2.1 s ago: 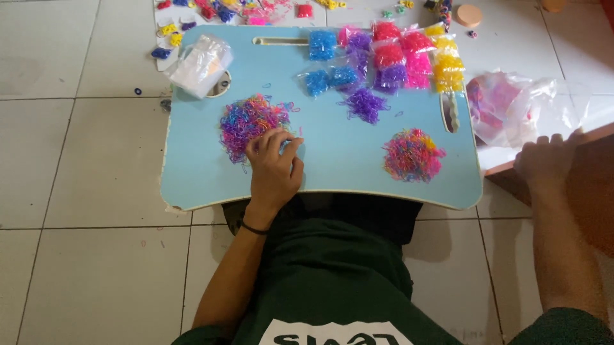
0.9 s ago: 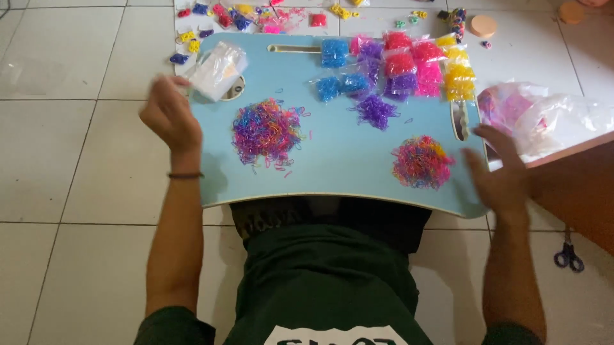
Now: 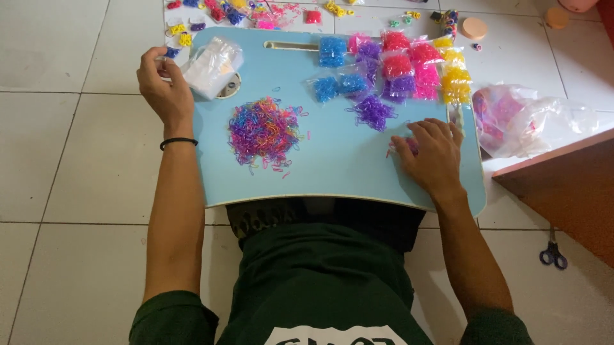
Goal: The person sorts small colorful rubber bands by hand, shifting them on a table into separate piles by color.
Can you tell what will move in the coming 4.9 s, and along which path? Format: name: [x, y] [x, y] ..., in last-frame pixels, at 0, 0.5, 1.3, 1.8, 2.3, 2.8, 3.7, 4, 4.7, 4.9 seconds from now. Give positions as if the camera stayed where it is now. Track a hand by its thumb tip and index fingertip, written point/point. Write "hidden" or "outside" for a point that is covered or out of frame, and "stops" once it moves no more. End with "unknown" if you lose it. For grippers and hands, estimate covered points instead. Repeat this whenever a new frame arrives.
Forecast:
pile of mixed multicolored rubber bands: [264, 132] [264, 132] [264, 132] [262, 131] [276, 137] [289, 134] [284, 125] stops
left hand: [169, 64]/[168, 49] [168, 64]/[167, 52] [173, 64]/[172, 51] [172, 65]/[171, 51] [173, 65]/[172, 52] [320, 136]/[322, 112] [330, 158]/[335, 133] [336, 163]/[337, 132] [324, 162]/[328, 139] [324, 162]/[325, 141]
right hand: [393, 139]/[406, 127] [375, 124]/[384, 111] [295, 168]/[293, 129] [264, 151]/[260, 112] [310, 169]/[307, 129] [348, 133]/[347, 101] [350, 150]/[351, 130] [360, 145]/[355, 129] [342, 152]/[339, 146] [345, 151]/[342, 145]

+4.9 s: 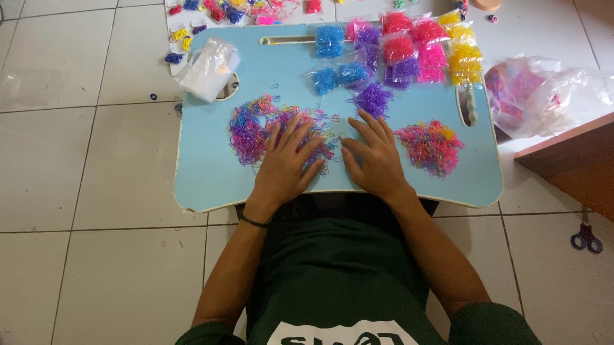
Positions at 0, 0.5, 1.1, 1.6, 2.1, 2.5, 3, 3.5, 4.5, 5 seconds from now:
left hand: [323, 160]/[323, 138] [333, 156]/[336, 134] [336, 153]/[335, 132] [326, 154]/[324, 136] [323, 153]/[321, 133] [317, 148]/[316, 132] [317, 150]/[316, 133] [317, 149]/[315, 129] [319, 149]/[319, 129] [322, 150]/[320, 128]
right hand: [343, 147]/[341, 142] [347, 149]/[342, 148] [346, 147]/[343, 138] [343, 140]/[355, 119] [323, 153]/[332, 122] [322, 157]/[330, 131] [320, 151]/[328, 127] [317, 147]/[326, 120] [316, 149]/[322, 122] [328, 140]/[337, 120]

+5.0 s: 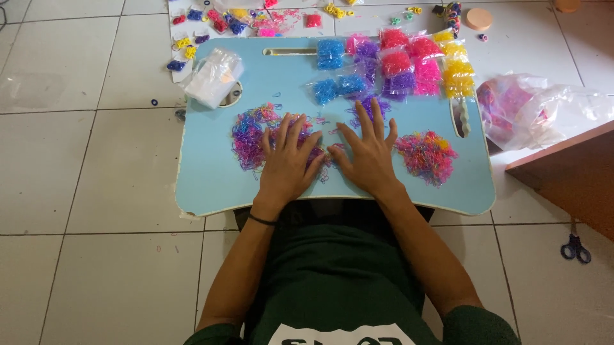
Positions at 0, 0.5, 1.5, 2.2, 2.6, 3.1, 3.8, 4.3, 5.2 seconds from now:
left hand: [323, 155]/[321, 134] [320, 153]/[317, 131] [320, 155]/[321, 133] [325, 156]/[329, 135] [324, 155]/[330, 133] [323, 156]/[325, 134] [320, 154]/[321, 132] [317, 150]/[318, 132] [311, 151]/[318, 140]
right hand: [328, 146]/[337, 127] [338, 139]/[349, 122] [320, 158]/[325, 139] [329, 149]/[334, 135] [328, 151]/[331, 140] [331, 151]/[332, 137] [342, 146]/[341, 146] [335, 144]/[340, 129] [343, 143]/[338, 132]

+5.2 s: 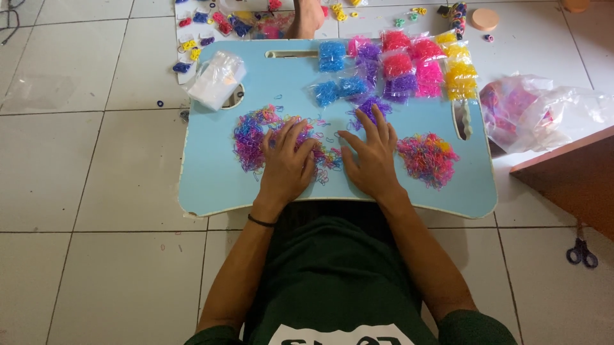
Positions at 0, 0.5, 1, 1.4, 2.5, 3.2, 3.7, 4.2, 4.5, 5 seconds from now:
left hand: [312, 152]/[318, 141] [313, 155]/[323, 145] [311, 156]/[323, 142] [311, 155]/[323, 142] [317, 162]/[329, 155] [317, 160]/[329, 148] [314, 156]/[325, 143] [313, 157]/[323, 149] [315, 157]/[324, 152] [316, 159]/[326, 155]
right hand: [344, 145]/[338, 134] [360, 148]/[349, 131] [345, 161]/[337, 146] [336, 165]/[334, 155] [359, 151]/[349, 135] [335, 168]/[330, 147] [343, 155]/[348, 139] [351, 150]/[351, 147] [360, 148]/[352, 142] [335, 168]/[339, 155]

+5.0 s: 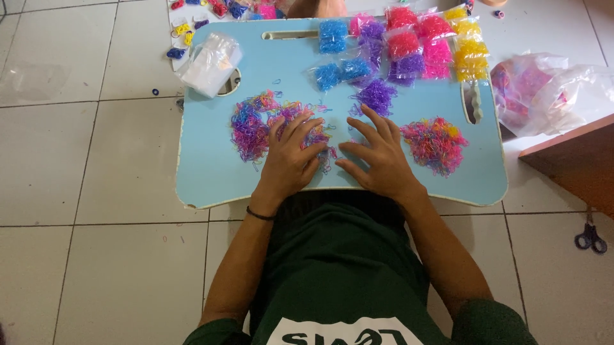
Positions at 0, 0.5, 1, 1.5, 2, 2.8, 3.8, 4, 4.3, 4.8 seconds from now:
left hand: [317, 151]/[327, 147] [317, 150]/[326, 146] [315, 149]/[324, 142] [314, 149]/[324, 142] [316, 150]/[326, 141] [325, 157]/[340, 141] [327, 157]/[341, 145] [322, 153]/[332, 141] [323, 155]/[338, 142] [319, 151]/[331, 135]
right hand: [336, 161]/[340, 147] [334, 165]/[340, 153] [333, 157]/[345, 137] [340, 148]/[347, 132] [377, 140]/[361, 137] [361, 152]/[345, 153] [367, 150]/[351, 151] [366, 152]/[351, 147] [363, 154]/[345, 146] [388, 138]/[371, 133]

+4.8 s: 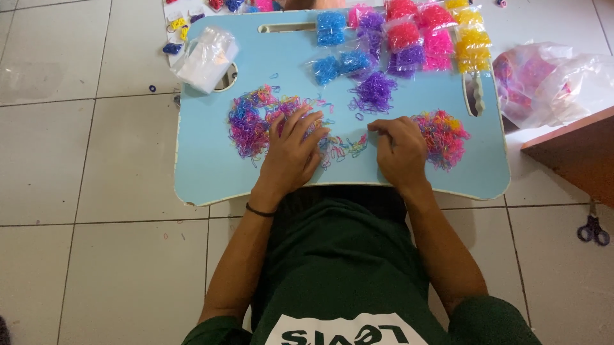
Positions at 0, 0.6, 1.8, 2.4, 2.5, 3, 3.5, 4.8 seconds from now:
left hand: [318, 146]/[330, 130] [311, 142]/[324, 124] [311, 142]/[324, 127] [308, 142]/[323, 127] [307, 143]/[323, 127] [306, 141]/[321, 127] [305, 138]/[319, 126] [314, 150]/[320, 152]
right hand: [388, 132]/[371, 127] [358, 144]/[346, 136] [349, 156]/[339, 152] [334, 173]/[327, 158] [327, 189]/[314, 165] [326, 188]/[321, 164] [336, 168]/[327, 153] [374, 128]/[365, 123]

